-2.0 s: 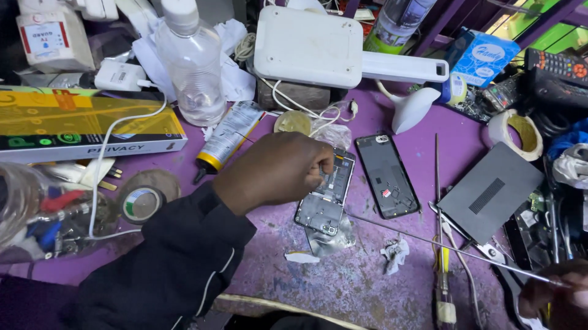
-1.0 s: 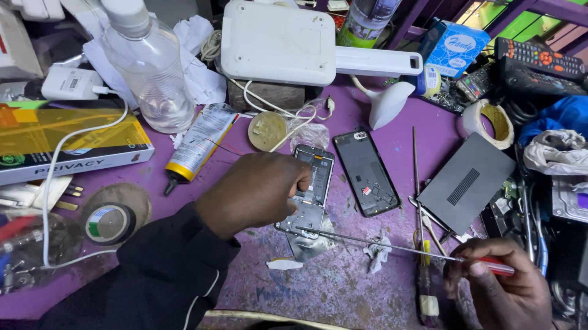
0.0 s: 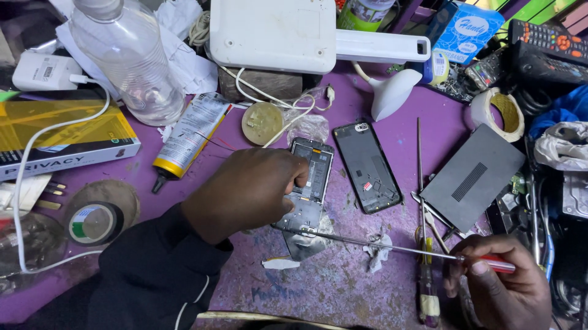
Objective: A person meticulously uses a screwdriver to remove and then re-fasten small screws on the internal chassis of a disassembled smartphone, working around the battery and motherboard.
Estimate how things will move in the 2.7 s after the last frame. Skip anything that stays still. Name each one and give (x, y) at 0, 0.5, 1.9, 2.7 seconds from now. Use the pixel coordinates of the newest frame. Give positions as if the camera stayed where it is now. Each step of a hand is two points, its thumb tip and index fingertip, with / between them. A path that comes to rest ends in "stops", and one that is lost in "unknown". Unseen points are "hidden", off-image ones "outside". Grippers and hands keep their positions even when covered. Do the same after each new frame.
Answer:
long red-handled screwdriver: (418, 251) (430, 252) (502, 255) (507, 256)
left hand: (281, 204)/(294, 189) (282, 205)/(298, 189) (294, 206)/(302, 196) (314, 214)/(317, 203)
right hand: (475, 262)/(471, 254) (492, 265)/(492, 256) (573, 279)/(562, 273) (573, 278)/(562, 270)

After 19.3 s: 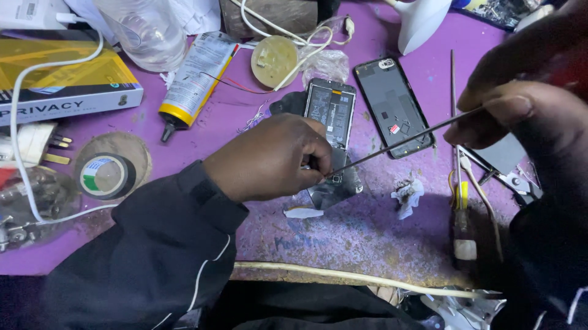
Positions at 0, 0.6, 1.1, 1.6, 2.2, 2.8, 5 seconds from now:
long red-handled screwdriver: (469, 114) (462, 114) (449, 117) (442, 120) (446, 116) (452, 113) (577, 94)
left hand: (320, 174)/(323, 182) (322, 172)/(321, 176) (322, 172)/(320, 178) (324, 171)/(325, 178) (328, 169)/(324, 179) (329, 167)/(323, 176) (361, 178)/(358, 172)
right hand: (501, 96)/(463, 108) (485, 110)/(455, 124) (467, 97)/(444, 115) (471, 130)/(433, 113) (462, 103)/(433, 107) (482, 119)/(439, 110) outside

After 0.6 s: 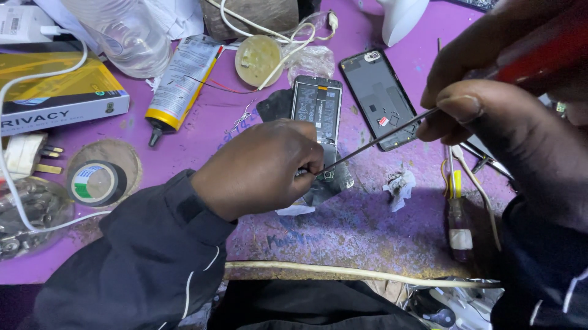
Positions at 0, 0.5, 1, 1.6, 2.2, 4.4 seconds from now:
long red-handled screwdriver: (436, 111) (422, 114) (416, 118) (417, 114) (422, 111) (543, 86)
left hand: (306, 175)/(306, 178) (306, 175)/(305, 181) (309, 174)/(309, 181) (312, 172)/(309, 182) (313, 170)/(308, 179) (343, 180)/(340, 174)
right hand: (457, 106)/(432, 121) (436, 95)/(420, 113) (443, 127)/(410, 111) (428, 101)/(406, 105) (448, 116)/(412, 108) outside/(583, 62)

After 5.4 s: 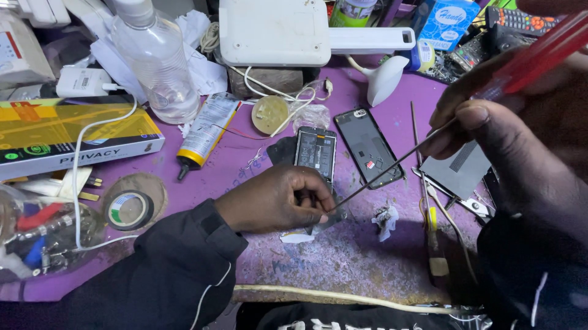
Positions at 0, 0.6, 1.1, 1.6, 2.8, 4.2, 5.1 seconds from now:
long red-handled screwdriver: (452, 122) (442, 136) (437, 180) (428, 181) (435, 178) (431, 172) (435, 167)
left hand: (328, 222)/(333, 216) (306, 214)/(321, 208) (305, 218)/(319, 215) (298, 220)/(317, 217) (301, 235)/(305, 226) (306, 230)/(308, 225) (312, 226)/(311, 225)
right hand: (465, 106)/(457, 95) (457, 125)/(441, 108) (471, 152)/(450, 161) (473, 157)/(449, 167) (481, 150)/(460, 157) (471, 136)/(452, 151) (470, 134)/(457, 152)

